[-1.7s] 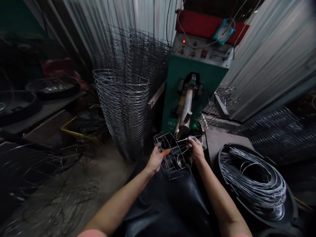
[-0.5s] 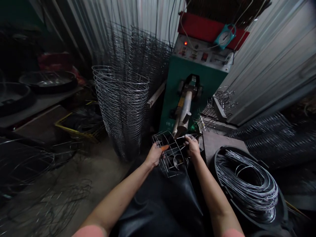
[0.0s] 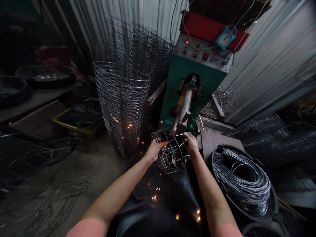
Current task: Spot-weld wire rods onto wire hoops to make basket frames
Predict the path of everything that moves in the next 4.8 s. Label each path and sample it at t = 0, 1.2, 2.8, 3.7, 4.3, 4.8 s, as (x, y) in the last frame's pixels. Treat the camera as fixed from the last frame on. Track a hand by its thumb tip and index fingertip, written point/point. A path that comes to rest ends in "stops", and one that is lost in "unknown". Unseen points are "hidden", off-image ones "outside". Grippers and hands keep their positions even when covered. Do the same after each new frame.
wire basket frame with handle: (170, 151) (168, 146) (168, 146) (168, 144) (168, 151) (158, 185)
left hand: (168, 142)/(161, 138) (166, 143)/(160, 138) (166, 138)/(160, 135) (155, 149)/(164, 140) (164, 154)/(165, 152) (150, 194)/(145, 194)
right hand: (184, 133)/(185, 134) (183, 130)/(183, 133) (180, 124)/(181, 128) unknown

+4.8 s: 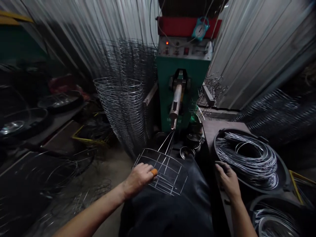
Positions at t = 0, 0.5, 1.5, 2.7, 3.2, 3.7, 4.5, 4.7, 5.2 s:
wire basket frame with handle: (162, 169) (151, 168) (159, 157) (160, 157) (160, 152) (161, 149) (157, 145) (156, 143) (152, 150)
left hand: (156, 175)/(152, 177) (147, 156)/(141, 155) (157, 143)/(151, 142) (160, 142)/(153, 141) (162, 138)/(155, 138) (162, 135)/(156, 136) (162, 126)/(158, 130) (158, 124)/(153, 129) (146, 142)/(146, 141)
right hand: (216, 165)/(214, 163) (204, 165)/(202, 162) (183, 147)/(182, 149) (184, 149)/(182, 150) (183, 145)/(182, 146) (183, 142)/(182, 144) (180, 144)/(178, 146) (178, 146)/(176, 147) (168, 170)/(166, 169)

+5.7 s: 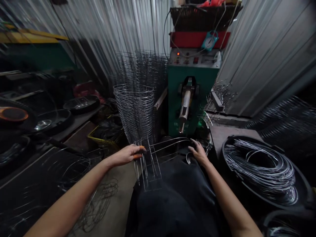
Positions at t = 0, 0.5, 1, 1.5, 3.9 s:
wire basket frame with handle: (156, 161) (158, 161) (170, 170) (170, 184) (176, 169)
left hand: (143, 156)/(146, 154) (139, 141)/(140, 125) (168, 115)/(172, 110) (171, 131)/(174, 127) (175, 133)/(176, 134)
right hand: (190, 146)/(190, 141) (178, 138)/(177, 139) (196, 119)/(193, 114) (190, 135)/(187, 131) (188, 135)/(185, 136)

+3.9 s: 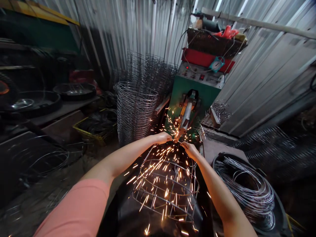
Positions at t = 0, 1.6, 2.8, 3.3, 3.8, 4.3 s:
wire basket frame with handle: (165, 179) (165, 179) (162, 175) (159, 167) (158, 171) (158, 166)
left hand: (170, 141)/(171, 142) (141, 168)/(141, 166) (154, 175)/(153, 171) (153, 174)/(150, 165) (153, 179)/(149, 170) (154, 174)/(150, 166)
right hand: (183, 146)/(179, 145) (178, 197)/(174, 194) unknown

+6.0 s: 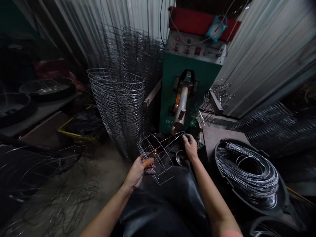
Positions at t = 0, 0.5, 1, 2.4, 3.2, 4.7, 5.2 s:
wire basket frame with handle: (157, 157) (158, 157) (157, 156) (149, 153) (164, 188) (145, 173) (141, 180)
left hand: (154, 159)/(149, 154) (154, 159)/(149, 154) (153, 158)/(148, 153) (144, 164)/(140, 156) (139, 195)/(150, 193) (145, 186)/(135, 174) (136, 189)/(129, 174)

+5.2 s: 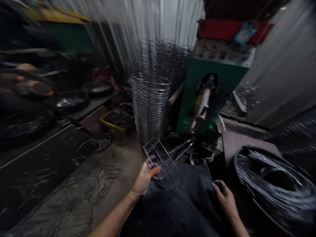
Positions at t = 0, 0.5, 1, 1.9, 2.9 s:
wire basket frame with handle: (163, 163) (170, 159) (173, 159) (175, 152) (174, 149)
left hand: (160, 167)/(154, 157) (166, 162)/(161, 152) (169, 163)/(164, 153) (170, 152)/(166, 147) (173, 149)/(168, 145)
right hand: (216, 185)/(216, 184) (211, 176)/(210, 174) (201, 149)/(198, 153) (195, 137)/(194, 142) (189, 156)/(185, 155)

